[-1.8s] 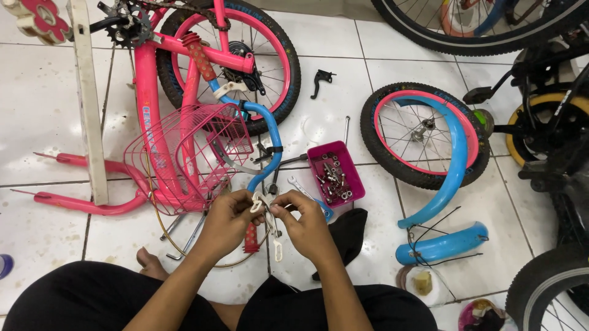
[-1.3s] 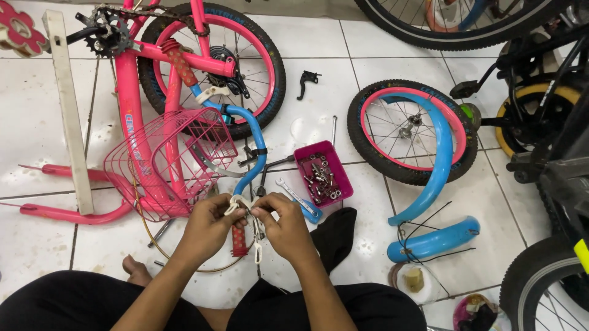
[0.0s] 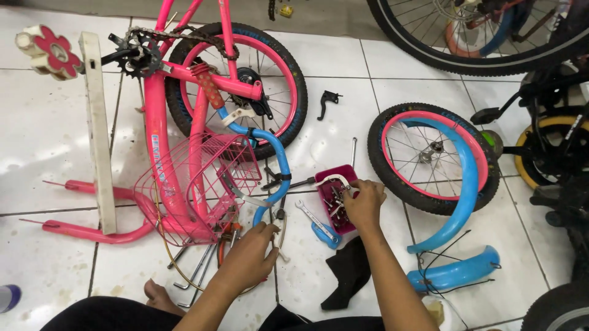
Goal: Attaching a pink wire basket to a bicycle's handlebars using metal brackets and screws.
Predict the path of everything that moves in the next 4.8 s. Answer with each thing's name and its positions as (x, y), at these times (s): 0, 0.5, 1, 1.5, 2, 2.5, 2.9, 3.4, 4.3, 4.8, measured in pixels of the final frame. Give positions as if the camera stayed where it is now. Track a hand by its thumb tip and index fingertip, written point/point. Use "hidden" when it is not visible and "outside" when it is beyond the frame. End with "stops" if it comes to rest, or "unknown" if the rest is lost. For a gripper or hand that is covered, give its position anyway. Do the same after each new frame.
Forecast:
pink wire basket: (201, 187) (201, 187) (203, 198) (238, 227) (276, 223) (293, 237) (286, 233) (239, 200) (179, 184) (169, 176)
white brake caliper: (337, 183) (326, 192) stops
left hand: (273, 251)/(275, 231) (268, 241)/(272, 229) (165, 189)/(128, 183) (259, 241)/(257, 245) (292, 302)/(297, 258) (226, 197)/(228, 189) (241, 234)/(255, 217) (194, 221)/(201, 210) (135, 218)/(142, 203) (132, 205)/(138, 189)
right hand: (346, 194)/(350, 187) (262, 196)/(261, 186) (248, 209)/(248, 206) (305, 208)/(294, 206) (325, 229)/(319, 198) (351, 216)/(337, 213) (332, 205)/(319, 200) (325, 223)/(326, 212) (282, 215)/(290, 191) (255, 198)/(255, 191)

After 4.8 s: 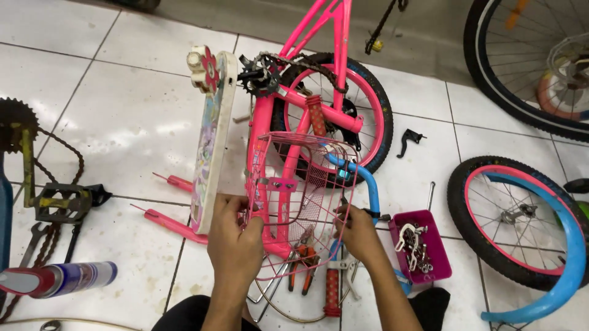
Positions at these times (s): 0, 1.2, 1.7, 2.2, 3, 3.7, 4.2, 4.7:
pink wire basket: (299, 202) (315, 202) (311, 202) (369, 236) (421, 268) (378, 292) (406, 318) (409, 308)
small silver wrench: hidden hidden hidden (453, 280) (478, 291) (445, 323) (480, 325) outside
left hand: (256, 221)/(258, 203) (260, 229)/(265, 214) (261, 230)/(268, 218) (334, 247)/(321, 249) (371, 280)/(373, 274) (350, 254)/(361, 243) outside/(385, 271) outside/(391, 266)
right hand: (335, 223)/(334, 215) (311, 205)/(314, 204) (335, 226)/(338, 215) (441, 276)/(469, 244) (446, 283)/(467, 273) (427, 319)/(449, 308) (461, 318)/(479, 302) (460, 318)/(474, 317)

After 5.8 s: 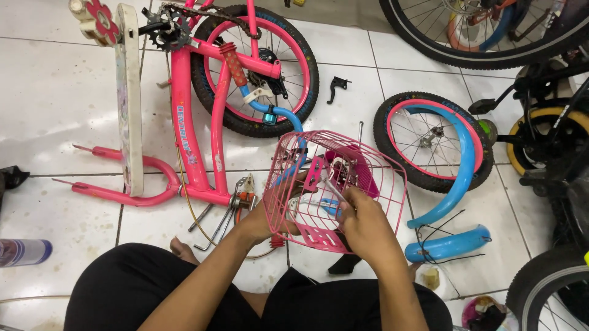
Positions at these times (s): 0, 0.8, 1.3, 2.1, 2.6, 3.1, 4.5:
pink wire basket: (333, 191) (338, 200) (336, 202) (337, 210) (339, 209) (338, 207) (333, 192)
small silver wrench: (335, 191) (328, 192) (326, 190) (327, 192) (328, 188) (331, 186) (317, 183)
left hand: (277, 242)/(289, 194) (303, 244)/(313, 176) (300, 244)/(310, 179) (279, 244)/(286, 200) (279, 243)/(286, 202) (278, 239)/(284, 199) (275, 229)/(280, 197)
right hand: (346, 206)/(338, 208) (338, 202)/(335, 195) (339, 205)/(339, 205) (348, 202)/(340, 197) (357, 199)/(342, 190) (338, 197)/(330, 195) (320, 192)/(316, 189)

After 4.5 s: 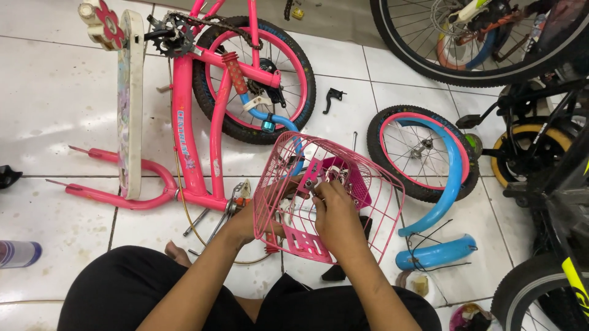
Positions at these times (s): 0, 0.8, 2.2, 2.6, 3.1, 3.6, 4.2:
pink wire basket: (327, 200) (328, 199) (328, 207) (326, 217) (321, 225) (320, 223) (319, 220)
left hand: (268, 235)/(274, 202) (269, 233)/(275, 203) (291, 218)/(299, 186) (296, 217)/(302, 193) (292, 211)/(300, 198) (284, 226)/(292, 187) (281, 228)/(296, 191)
right hand: (317, 199)/(314, 196) (310, 200)/(311, 196) (316, 189)/(315, 187) (310, 195)/(308, 190) (316, 203)/(307, 189) (321, 202)/(304, 187) (330, 196)/(307, 186)

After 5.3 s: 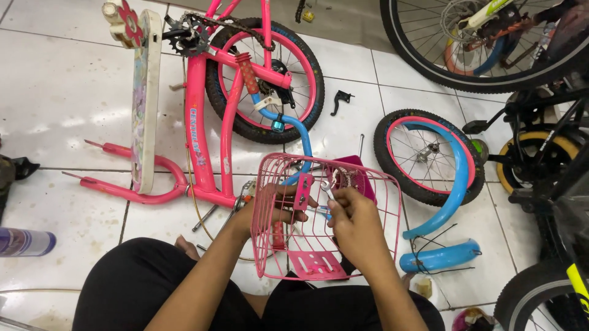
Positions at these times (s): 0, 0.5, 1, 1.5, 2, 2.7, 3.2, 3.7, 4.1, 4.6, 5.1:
pink wire basket: (327, 218) (327, 220) (329, 223) (329, 223) (329, 227) (329, 229) (330, 229) (329, 229) (328, 229) (317, 226) hidden
small silver wrench: (329, 192) (315, 197) (317, 193) (324, 193) (316, 200) hidden hidden hidden hidden hidden hidden
left hand: (298, 203)/(307, 187) (296, 207)/(307, 189) (295, 211)/(307, 191) (296, 214)/(309, 192) (296, 218)/(310, 192) (295, 222)/(311, 194) (295, 225)/(311, 195) (292, 228)/(310, 196) stops
right hand: (332, 204)/(330, 197) (317, 208)/(318, 203) (330, 201)/(324, 197) (333, 207)/(332, 194) (315, 206)/(313, 197) (313, 205)/(319, 199) (313, 205)/(319, 198) (315, 205)/(317, 198) (313, 200)/(317, 198) (308, 203)/(309, 197) (306, 203)/(307, 197)

